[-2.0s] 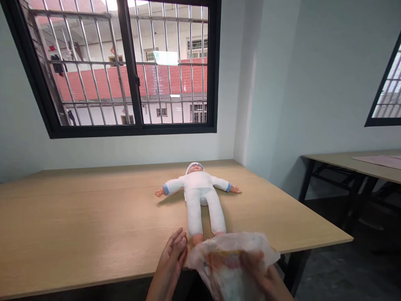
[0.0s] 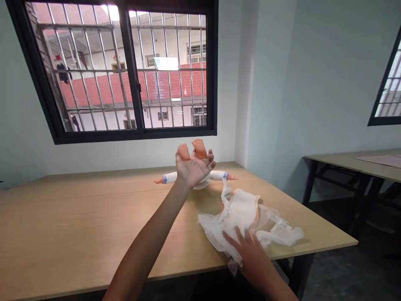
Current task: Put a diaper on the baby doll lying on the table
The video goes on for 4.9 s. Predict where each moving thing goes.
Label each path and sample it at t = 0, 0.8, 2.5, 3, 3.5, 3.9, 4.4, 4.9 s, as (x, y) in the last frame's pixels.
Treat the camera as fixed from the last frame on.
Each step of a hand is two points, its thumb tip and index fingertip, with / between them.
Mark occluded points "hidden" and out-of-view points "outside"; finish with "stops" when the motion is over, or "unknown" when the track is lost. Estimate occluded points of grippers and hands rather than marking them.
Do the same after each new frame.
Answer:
baby doll in white outfit: (201, 183) (202, 183) (197, 190) stops
white diaper with orange trim: (239, 222) (202, 216) hidden (196, 218) stops
left hand: (185, 148)/(200, 147) (185, 148)/(201, 147) (195, 239)/(208, 237) (194, 239)/(207, 236) (193, 241)/(207, 231) (190, 262)/(213, 247) (201, 227)/(195, 216) (181, 230)/(194, 215)
right hand: (244, 262)/(224, 234) (213, 247)/(196, 231) unknown

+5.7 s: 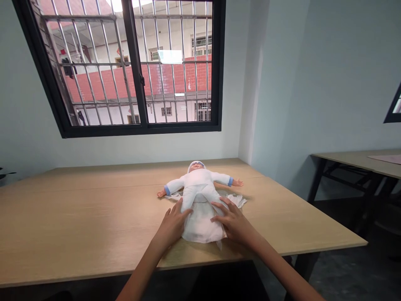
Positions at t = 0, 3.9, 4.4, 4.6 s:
white diaper with orange trim: (202, 217) (203, 191) stops
left hand: (179, 223)/(192, 214) (191, 183)/(188, 189) (183, 185)/(182, 187) (187, 178)/(189, 178)

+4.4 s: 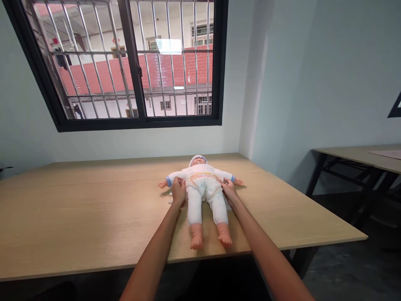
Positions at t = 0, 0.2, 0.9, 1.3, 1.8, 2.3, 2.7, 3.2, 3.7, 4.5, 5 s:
left hand: (183, 180)/(182, 181) (187, 173)/(188, 172) (223, 191)/(223, 192) (222, 190)/(223, 193) (223, 194)/(223, 192) (221, 184)/(222, 189) (221, 184)/(221, 190) (220, 183)/(220, 188) (220, 182)/(219, 187) (226, 184)/(225, 184) (229, 190)/(227, 189)

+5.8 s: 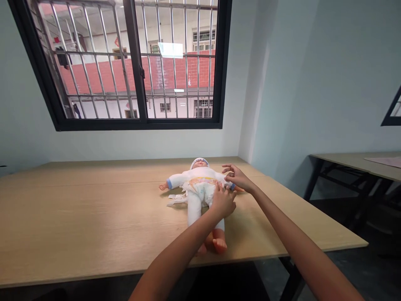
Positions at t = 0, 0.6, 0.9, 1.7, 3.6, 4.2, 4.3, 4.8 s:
left hand: (235, 202)/(236, 192) (234, 195)/(234, 186) (236, 202)/(240, 192) (240, 201)/(236, 199) (238, 200)/(237, 186) (228, 193)/(227, 184) (228, 192)/(227, 183) (215, 175)/(214, 180)
right hand: (227, 180)/(223, 168) (226, 179)/(222, 166) (227, 180)/(222, 168) (230, 182)/(225, 169) (218, 162)/(218, 165) (226, 184)/(226, 186) (228, 185)/(227, 188) (225, 186)/(223, 189)

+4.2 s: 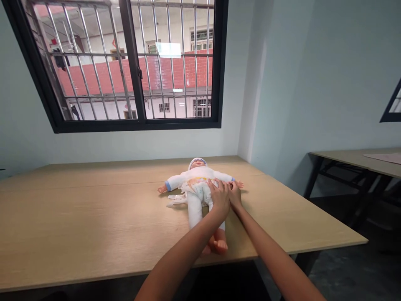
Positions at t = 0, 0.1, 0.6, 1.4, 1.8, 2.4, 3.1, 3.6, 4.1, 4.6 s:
left hand: (227, 193)/(226, 184) (227, 191)/(225, 182) (213, 174)/(213, 180) (185, 196)/(178, 197) (182, 200)/(173, 200) (179, 190)/(179, 188) (179, 185)/(176, 176) (179, 184)/(177, 174) (183, 185)/(181, 174) (181, 180)/(180, 173)
right hand: (225, 184)/(225, 186) (227, 185)/(226, 187) (224, 186)/(222, 189) (224, 186)/(224, 191) (224, 186)/(224, 191) (221, 179)/(220, 182) (183, 190)/(185, 189) (179, 197)/(182, 192) (182, 189)/(184, 186) (187, 186)/(186, 187)

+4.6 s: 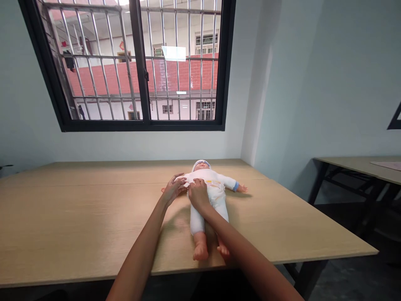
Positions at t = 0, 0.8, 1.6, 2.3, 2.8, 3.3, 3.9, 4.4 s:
left hand: (185, 181)/(184, 175) (196, 189)/(196, 187) (198, 191)/(198, 183) (199, 191)/(199, 183) (199, 190)/(200, 182) (199, 190)/(200, 182) stops
right hand: (191, 187)/(189, 189) (198, 182)/(196, 179) (208, 185)/(207, 179) (205, 181)/(206, 178) (204, 181)/(205, 177) (207, 185)/(205, 179) (204, 184)/(200, 182) (206, 182)/(202, 181)

